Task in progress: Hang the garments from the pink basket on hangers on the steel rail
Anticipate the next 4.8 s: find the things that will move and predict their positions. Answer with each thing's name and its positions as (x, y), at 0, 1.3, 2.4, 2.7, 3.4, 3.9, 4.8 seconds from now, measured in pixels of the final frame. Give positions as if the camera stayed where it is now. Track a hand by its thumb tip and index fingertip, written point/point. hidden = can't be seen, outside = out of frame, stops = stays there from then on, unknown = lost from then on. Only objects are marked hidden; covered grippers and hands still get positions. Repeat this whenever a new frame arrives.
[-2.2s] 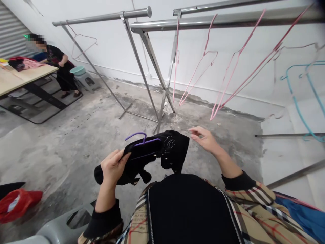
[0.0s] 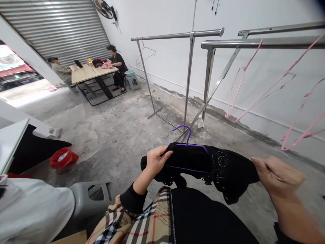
black top with beaded decoration: (198, 168) (209, 173) (203, 171) (202, 174) (209, 172) (211, 169) (201, 163)
purple hanger: (188, 145) (204, 151) (208, 162) (207, 166) (211, 155) (222, 156) (217, 142)
left hand: (171, 151)/(171, 149) (176, 137)/(173, 132) (181, 144)/(183, 140) (182, 145)/(178, 147) (177, 138)/(180, 136) (190, 149)/(191, 143) (189, 132)/(185, 127)
right hand: (251, 158)/(260, 171) (226, 182)/(217, 174) (238, 198)/(222, 187) (238, 199)/(223, 192) (232, 187)/(224, 184) (237, 186)/(231, 183) (239, 185)/(231, 179)

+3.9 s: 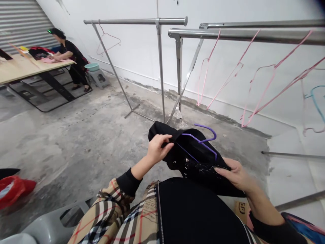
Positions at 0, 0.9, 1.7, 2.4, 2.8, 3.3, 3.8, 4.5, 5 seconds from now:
black top with beaded decoration: (193, 157) (184, 154) (194, 154) (189, 156) (184, 155) (179, 135) (174, 139) (161, 129) (169, 116)
purple hanger: (200, 143) (194, 132) (189, 128) (185, 134) (174, 134) (182, 102) (167, 114) (165, 108) (175, 92)
left hand: (172, 143)/(171, 137) (169, 127)/(164, 122) (169, 128)/(166, 128) (160, 122)/(165, 117) (154, 119)/(157, 118) (184, 120)/(185, 114) (181, 120)/(177, 120) (185, 133)/(178, 115) (187, 149)/(173, 121)
right hand: (215, 167)/(210, 165) (216, 166)/(209, 162) (216, 166)/(207, 159) (216, 165)/(211, 169) (216, 176)/(205, 164) (195, 146)/(188, 142) (179, 145)/(179, 134) (176, 149)/(172, 137) (172, 131)/(174, 119)

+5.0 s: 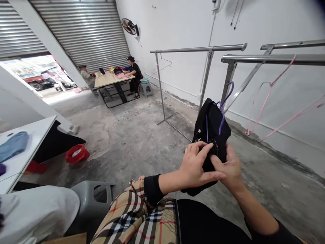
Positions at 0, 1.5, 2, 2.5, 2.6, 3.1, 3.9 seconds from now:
black top with beaded decoration: (209, 136) (226, 125) (232, 114) (226, 114) stops
purple hanger: (222, 114) (256, 76) (252, 77) stops
pink hanger: (261, 105) (261, 105) (261, 105) (254, 102) (257, 101) (261, 101) (293, 80)
left hand: (228, 181)/(214, 143) (220, 113)/(226, 102) (214, 131)/(217, 118) (213, 148)/(215, 137) (210, 150)/(212, 140) (189, 161)/(192, 149) (198, 166)/(202, 157)
right hand: (211, 153)/(215, 141) (236, 103)/(254, 91) (252, 111)/(257, 105) (231, 116)/(242, 110) (233, 117)/(239, 112) (242, 108)/(247, 105) (268, 96)/(266, 88)

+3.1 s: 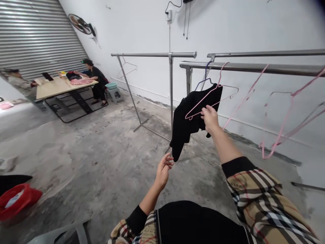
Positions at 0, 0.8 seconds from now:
pink hanger: (213, 102) (236, 85)
left hand: (169, 168)/(170, 154) (177, 170)/(179, 159)
right hand: (202, 108)/(205, 104) (217, 98)/(214, 91)

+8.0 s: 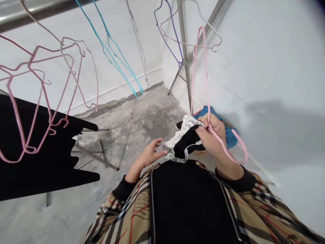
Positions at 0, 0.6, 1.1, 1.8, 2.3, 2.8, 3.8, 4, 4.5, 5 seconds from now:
pink hanger: (204, 98) (202, 106) (206, 139) (186, 142) (183, 133) (180, 131) (153, 136) (153, 138) (151, 138) (155, 137)
black garment with white lace collar: (184, 139) (179, 140) (162, 139) (163, 142) (167, 144) (157, 143) (162, 144) (162, 146) (161, 148) (165, 145)
left hand: (167, 152)/(164, 142) (166, 134)/(166, 135) (153, 126)/(155, 125) (174, 151)/(182, 147) (160, 139)/(166, 136) (155, 136)/(161, 132) (135, 145)/(134, 137) (137, 147)/(136, 140) (130, 149)/(127, 144) (136, 147)/(134, 143)
right hand: (192, 124)/(204, 128) (195, 126)/(203, 128) (215, 139)/(211, 145) (175, 142)/(179, 148) (189, 129)/(188, 129) (170, 138)/(171, 134) (193, 126)/(189, 127) (197, 124)/(194, 122) (198, 125)/(195, 121) (202, 129)/(197, 123)

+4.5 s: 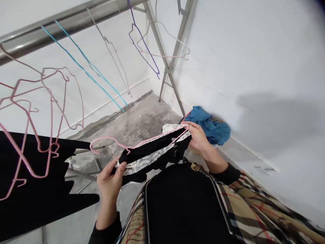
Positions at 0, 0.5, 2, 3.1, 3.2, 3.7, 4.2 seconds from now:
pink hanger: (142, 148) (147, 146) (144, 144) (139, 153) (138, 151) (143, 150) (122, 166)
black garment with white lace collar: (153, 156) (157, 152) (151, 152) (148, 156) (148, 156) (151, 156) (138, 173)
left hand: (122, 163)/(119, 159) (129, 159)/(127, 156) (121, 151)/(120, 152) (113, 155)/(117, 153) (113, 155)/(117, 153) (119, 159)/(114, 155) (97, 168)/(98, 168)
right hand: (184, 128)/(182, 124) (189, 130)/(184, 126) (175, 142)/(170, 140) (169, 144)/(166, 143) (169, 144)/(166, 143) (174, 144)/(170, 144) (159, 171)/(160, 170)

